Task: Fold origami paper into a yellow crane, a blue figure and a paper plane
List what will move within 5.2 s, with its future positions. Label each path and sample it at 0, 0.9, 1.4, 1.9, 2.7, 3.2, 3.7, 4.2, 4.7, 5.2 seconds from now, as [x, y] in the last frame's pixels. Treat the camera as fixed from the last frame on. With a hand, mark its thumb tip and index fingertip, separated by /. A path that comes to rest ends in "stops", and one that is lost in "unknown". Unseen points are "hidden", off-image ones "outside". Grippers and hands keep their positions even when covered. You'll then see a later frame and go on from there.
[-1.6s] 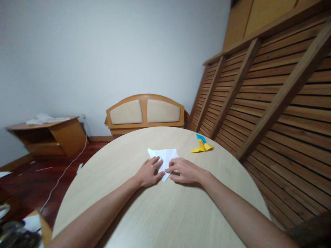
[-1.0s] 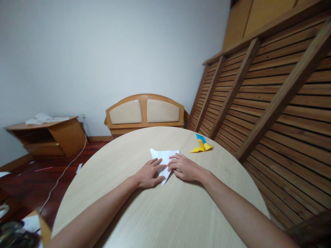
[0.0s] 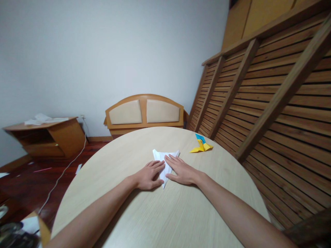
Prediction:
white origami paper: [167, 164] [166, 163] [166, 164] [163, 161] [158, 162] [155, 163] [155, 164] stops
left hand: [163, 183]/[167, 164] [163, 183]/[169, 168] [162, 179]/[169, 168] [164, 178]/[168, 166] [163, 174]/[165, 165] [163, 173]/[163, 168] [158, 170]/[158, 172] [163, 173]/[162, 171] [163, 174]/[165, 170] [162, 174]/[165, 172]
right hand: [166, 176]/[164, 158] [168, 167]/[172, 154] [166, 172]/[169, 157] unknown

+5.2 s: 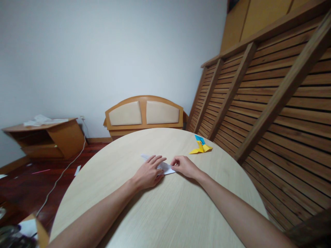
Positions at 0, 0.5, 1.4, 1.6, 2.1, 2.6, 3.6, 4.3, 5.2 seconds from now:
left hand: [162, 176]/[165, 174] [162, 172]/[164, 172] [164, 175]/[167, 166] [165, 176]/[166, 165] [163, 176]/[166, 165] [160, 170]/[159, 172] [156, 168]/[159, 169] [155, 169]/[162, 168] [160, 172]/[166, 166]
right hand: [173, 168]/[171, 167] [172, 172]/[170, 172] [161, 178]/[164, 162] [163, 177]/[168, 162] [168, 169]/[168, 164] [169, 168]/[169, 169] [169, 165]/[168, 168] [171, 165]/[166, 166] [161, 174]/[161, 163]

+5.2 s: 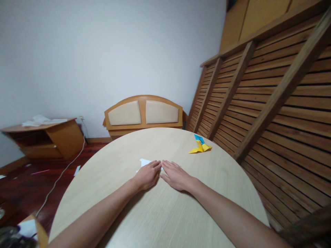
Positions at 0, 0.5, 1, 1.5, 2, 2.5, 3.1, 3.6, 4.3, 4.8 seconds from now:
white origami paper: [153, 164] [154, 164] [155, 165] [156, 165] [156, 166] [156, 165] [157, 164] [156, 163] [157, 165] [162, 166]
right hand: [161, 174]/[160, 163] [164, 177]/[165, 163] [181, 169]/[182, 171] [176, 165]/[177, 167] [175, 170]/[171, 168] [175, 165]/[172, 166] [171, 165]/[168, 166] [172, 167]/[167, 167] [168, 169]/[166, 166] [167, 166]/[168, 167]

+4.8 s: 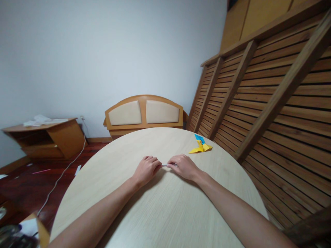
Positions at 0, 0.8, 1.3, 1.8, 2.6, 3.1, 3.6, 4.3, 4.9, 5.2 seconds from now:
white origami paper: [162, 166] [157, 161] [162, 165] [159, 160] [157, 162] [160, 165] [155, 157] [183, 141] [185, 143] [185, 144]
left hand: [162, 166]/[160, 168] [150, 159]/[150, 161] [162, 165]/[161, 167] [156, 161]/[156, 162] [154, 161]/[153, 164] [157, 163]/[156, 166] [147, 154]/[147, 153] [158, 167]/[156, 161] [162, 174]/[161, 164] unknown
right hand: [168, 166]/[168, 167] [176, 160]/[176, 161] [166, 166]/[168, 167] [171, 161]/[172, 162] [174, 161]/[174, 159] [170, 165]/[168, 166] [178, 159]/[175, 161] [194, 149]/[192, 149] stops

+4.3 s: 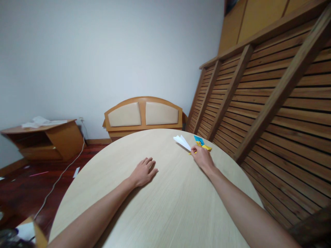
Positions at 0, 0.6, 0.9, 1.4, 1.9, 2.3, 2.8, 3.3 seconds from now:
left hand: [158, 169]/[156, 163] [162, 176]/[161, 165] unknown
right hand: [193, 151]/[191, 150] [193, 152]/[191, 153] [192, 153]/[191, 153] [184, 154]/[184, 153] [166, 175]/[166, 161] unknown

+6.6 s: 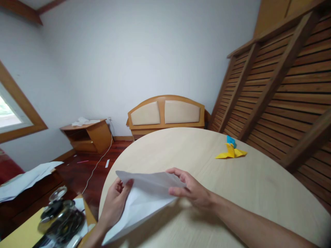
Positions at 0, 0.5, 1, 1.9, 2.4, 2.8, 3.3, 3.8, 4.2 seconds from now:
white origami paper: [145, 198] [156, 183] [156, 178] [164, 182] [171, 184] [163, 170] [155, 162] stops
yellow paper crane: [231, 153] [231, 153] [231, 153] [231, 153] [231, 153] [227, 155] [196, 157] [188, 163] [193, 170]
left hand: [134, 179]/[135, 178] [142, 170]/[139, 169] [140, 165]/[138, 165] [143, 167]/[140, 168] [164, 176]/[161, 160] [174, 166]/[174, 157] [191, 172]/[182, 156] [194, 170]/[191, 162] [197, 178]/[196, 167]
right hand: [169, 189]/[163, 178] [183, 182]/[172, 163] [181, 171]/[176, 163] [185, 161]/[181, 163] [183, 167]/[183, 164] [231, 148]/[227, 146] [208, 155]/[201, 148] [194, 163]/[197, 149] [200, 162]/[196, 159]

